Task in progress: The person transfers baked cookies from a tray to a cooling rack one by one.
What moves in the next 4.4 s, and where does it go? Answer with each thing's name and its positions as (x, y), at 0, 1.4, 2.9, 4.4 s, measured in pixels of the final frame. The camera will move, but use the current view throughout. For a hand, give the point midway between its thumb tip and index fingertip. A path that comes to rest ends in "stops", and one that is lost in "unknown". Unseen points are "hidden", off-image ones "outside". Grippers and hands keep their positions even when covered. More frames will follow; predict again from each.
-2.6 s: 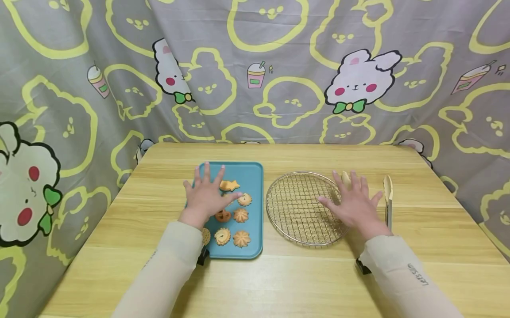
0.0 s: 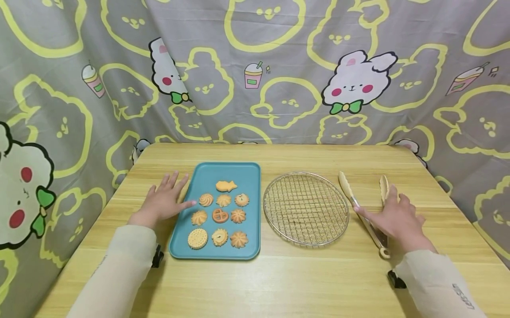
metal tongs with cream tips: (371, 212) (371, 212) (374, 201) (335, 199)
right hand: (379, 197) (376, 211) (377, 199) (339, 200)

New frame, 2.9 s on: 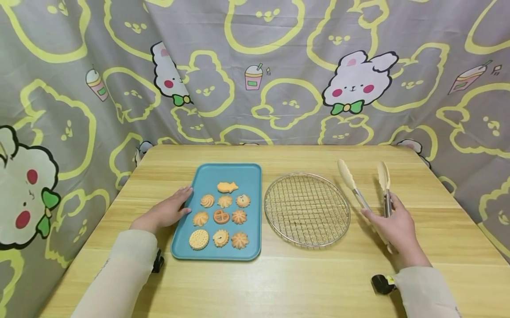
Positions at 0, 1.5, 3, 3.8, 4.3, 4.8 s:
metal tongs with cream tips: (375, 201) (335, 199) (298, 214) (285, 230) (281, 235) (279, 235)
right hand: (378, 200) (339, 201) (302, 214) (288, 232) (284, 238) (283, 238)

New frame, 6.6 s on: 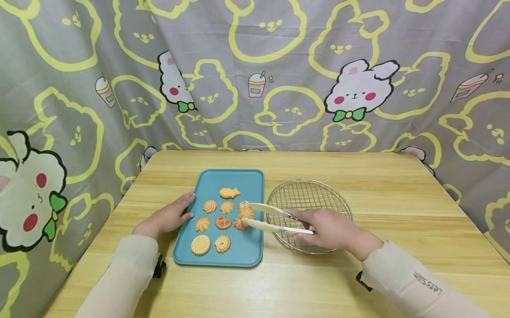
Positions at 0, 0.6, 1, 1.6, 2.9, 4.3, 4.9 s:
metal tongs with cream tips: (286, 222) (297, 210) (307, 206) (318, 202) (327, 204) (324, 206) (313, 209)
brown star-shaped cookie: (247, 213) (261, 195) (273, 188) (289, 184) (301, 187) stops
right hand: (291, 226) (301, 214) (311, 209) (321, 206) (331, 208) (330, 208) (320, 212)

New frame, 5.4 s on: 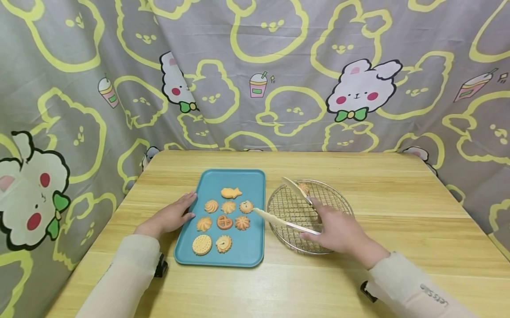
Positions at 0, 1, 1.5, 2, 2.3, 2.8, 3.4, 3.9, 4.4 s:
metal tongs with cream tips: (300, 215) (281, 227) (271, 230) (265, 239) (265, 241) (264, 243) (263, 244) (264, 244) (265, 238)
pale scalloped cookie with dark center: (224, 244) (224, 244) (224, 244) (224, 244) (224, 244) (224, 244) (224, 241) (224, 241) (225, 233)
right hand: (307, 217) (285, 228) (275, 233) (269, 241) (267, 244) (265, 248) (265, 246) (265, 247) (267, 242)

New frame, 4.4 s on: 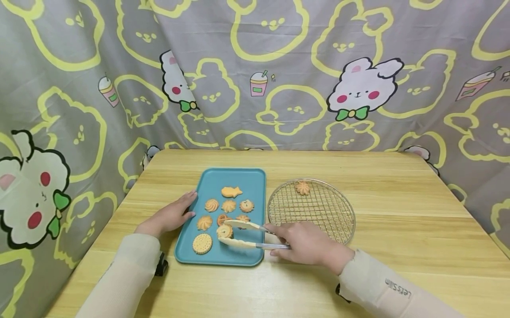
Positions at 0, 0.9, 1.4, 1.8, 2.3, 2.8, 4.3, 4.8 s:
metal tongs with cream tips: (265, 238) (277, 222) (287, 216) (299, 213) (313, 209) (324, 204) (350, 206) (349, 207)
pale scalloped cookie with dark center: (225, 232) (240, 211) (252, 202) (264, 196) (279, 192) (291, 185) (319, 187) (321, 189)
right hand: (268, 241) (281, 227) (292, 222) (303, 218) (318, 215) (330, 209) (355, 209) (355, 211)

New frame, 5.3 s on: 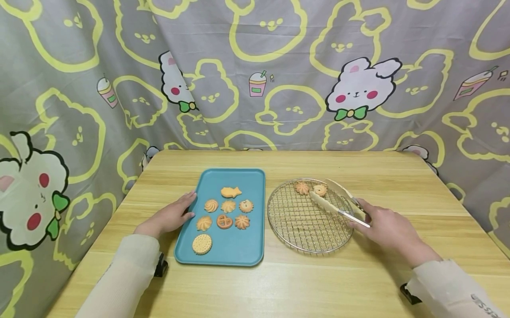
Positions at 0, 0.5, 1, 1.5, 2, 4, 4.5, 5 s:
metal tongs with cream tips: (348, 208) (347, 207) (341, 208) (330, 207) (317, 208) (258, 224) (251, 233) (246, 238)
right hand: (353, 212) (354, 212) (348, 210) (335, 209) (322, 209) (263, 226) (253, 234) (248, 239)

